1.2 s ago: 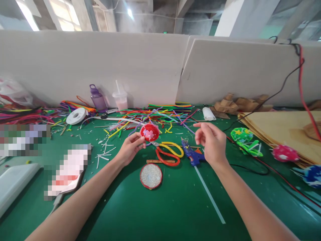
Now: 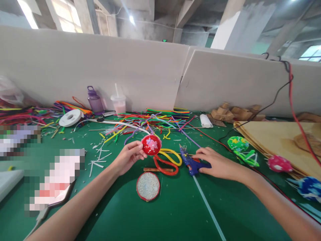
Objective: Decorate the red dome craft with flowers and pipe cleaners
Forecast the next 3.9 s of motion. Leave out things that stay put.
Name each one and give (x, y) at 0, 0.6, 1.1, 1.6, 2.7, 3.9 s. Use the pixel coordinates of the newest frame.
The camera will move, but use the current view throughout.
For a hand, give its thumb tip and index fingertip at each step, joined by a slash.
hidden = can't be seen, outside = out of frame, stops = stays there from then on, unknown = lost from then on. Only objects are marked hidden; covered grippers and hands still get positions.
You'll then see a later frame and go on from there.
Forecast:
blue hot glue gun: (193, 164) (216, 131) (199, 145) (198, 147) (194, 148) (195, 143)
right hand: (200, 169)/(191, 159) (221, 141)/(203, 136) (208, 150)/(190, 156) (204, 151)/(188, 158) (202, 156)/(184, 153) (200, 149)/(184, 150)

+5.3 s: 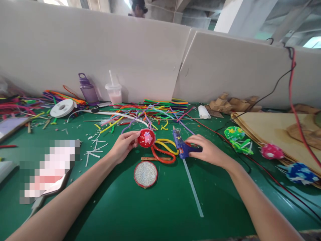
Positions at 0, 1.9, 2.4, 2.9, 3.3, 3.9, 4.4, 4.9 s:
left hand: (141, 133)/(144, 134) (179, 224)/(176, 201) (177, 219)/(182, 211) (182, 212)/(172, 205) (126, 125)/(128, 134) (118, 125)/(122, 126) (129, 130)/(134, 131) (129, 129)/(134, 131)
right hand: (187, 154)/(183, 145) (155, 195)/(165, 201) (159, 212)/(149, 211) (170, 197)/(158, 190) (195, 129)/(190, 128) (196, 132)/(192, 130) (199, 132)/(195, 130) (210, 116)/(205, 114)

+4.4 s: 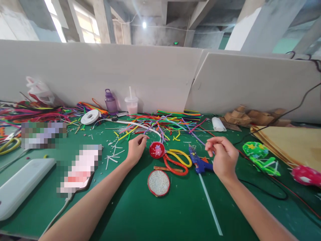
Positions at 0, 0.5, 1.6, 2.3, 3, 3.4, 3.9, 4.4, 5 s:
light purple pipe cleaner: (161, 131) (161, 131) (161, 131) (162, 115) (179, 137) (178, 144) (171, 166) (171, 165) (169, 164)
left hand: (145, 138)/(149, 140) (145, 137)/(149, 139) (142, 135)/(146, 137) (132, 132)/(136, 132) (142, 133)/(148, 136) (140, 131)/(145, 133) (141, 133)/(145, 133) stops
right hand: (214, 145)/(209, 142) (225, 130)/(220, 127) (190, 123)/(186, 125) (165, 104)/(164, 108) (184, 138)/(179, 138) (180, 144)/(175, 143) (175, 162)/(173, 165) stops

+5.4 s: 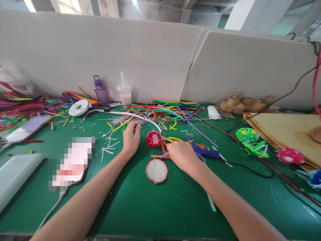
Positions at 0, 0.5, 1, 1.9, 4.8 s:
light purple pipe cleaner: (166, 155) (172, 152) (179, 141) (165, 138) (162, 128)
thin wooden stick: hidden (169, 140) (166, 135) (164, 132) (169, 143)
left hand: (140, 125)/(143, 124) (141, 125)/(144, 124) (166, 143)/(166, 138) (162, 138)/(161, 134) (167, 146)/(164, 145)
right hand: (174, 151)/(171, 154) (174, 150)/(176, 150) (167, 140)/(168, 140) (168, 134)/(166, 139) unknown

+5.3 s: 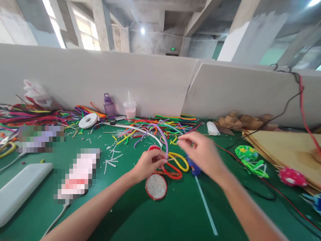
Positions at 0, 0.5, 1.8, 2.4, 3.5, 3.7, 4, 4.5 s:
light purple pipe cleaner: (162, 135) (152, 162) (181, 159) (171, 147) (179, 156) (181, 157) (178, 162) (172, 156)
thin wooden stick: (171, 158) (159, 156) (162, 165) hidden (166, 170) (167, 169) (164, 156) (165, 163)
left hand: (169, 162)/(167, 163) (156, 158)/(161, 157) (159, 168)/(157, 169) (166, 169)/(164, 172) (161, 172)/(162, 173) (164, 170)/(165, 172) (160, 158)/(162, 159) (160, 165)/(161, 168)
right hand: (176, 145)/(175, 141) (161, 157)/(157, 160) (160, 164)/(163, 165) (161, 165)/(164, 167) (163, 162)/(165, 165) (163, 162)/(166, 165) (164, 158)/(162, 161) (165, 161)/(168, 165)

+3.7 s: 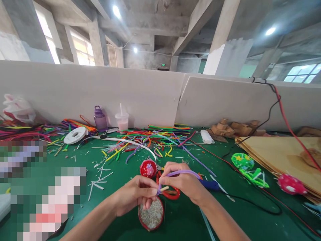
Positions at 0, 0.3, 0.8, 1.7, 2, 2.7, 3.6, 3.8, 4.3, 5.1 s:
light purple pipe cleaner: (177, 173) (175, 179) (168, 172) (169, 174) (166, 171) (167, 171) (176, 174) (195, 158) (168, 168) (155, 167)
thin wooden stick: (163, 189) (158, 173) (159, 182) (157, 168) (160, 176) (157, 171) hidden hidden hidden hidden
left hand: (159, 192)/(160, 192) (155, 176)/(157, 177) (154, 185)/(155, 188) (152, 174)/(156, 170) (154, 182)/(158, 180) (151, 177)/(157, 173) (156, 176)/(151, 177) (149, 166)/(145, 168) (158, 179)/(158, 170) (147, 165)/(147, 168)
right hand: (158, 180)/(161, 184) (159, 175)/(157, 179) (159, 180)/(163, 183) (160, 175)/(159, 175) (161, 174)/(161, 176) (161, 173)/(161, 173) (160, 173)/(160, 173) (179, 156)/(178, 156) (161, 165)/(156, 168) (166, 164)/(162, 163)

